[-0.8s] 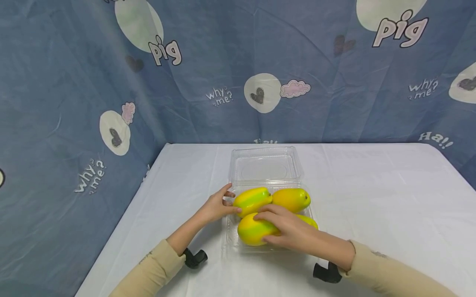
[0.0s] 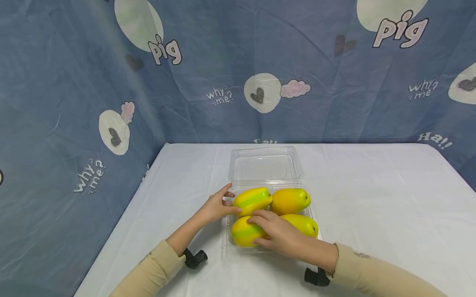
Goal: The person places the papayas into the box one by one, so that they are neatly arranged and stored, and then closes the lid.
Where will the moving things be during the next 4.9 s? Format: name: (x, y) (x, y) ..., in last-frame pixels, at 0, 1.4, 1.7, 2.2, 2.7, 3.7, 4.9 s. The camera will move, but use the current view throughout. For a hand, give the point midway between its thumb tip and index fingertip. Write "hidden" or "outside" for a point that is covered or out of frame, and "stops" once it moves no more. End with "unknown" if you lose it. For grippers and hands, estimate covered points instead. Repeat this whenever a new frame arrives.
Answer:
clear plastic box with hinged lid: (269, 191) (269, 191) (268, 191) (268, 186) (269, 186) (272, 207) (273, 215)
left hand: (230, 195) (222, 170) (224, 171) (221, 162) (217, 161) (212, 184) (215, 211)
right hand: (243, 231) (293, 163) (291, 167) (294, 158) (299, 150) (310, 179) (312, 208)

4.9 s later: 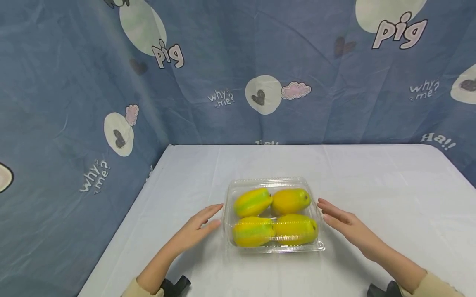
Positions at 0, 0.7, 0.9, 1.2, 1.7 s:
left hand: (216, 211) (220, 224) (219, 224) (219, 227) (221, 247)
right hand: (312, 208) (310, 223) (310, 225) (310, 232) (308, 249)

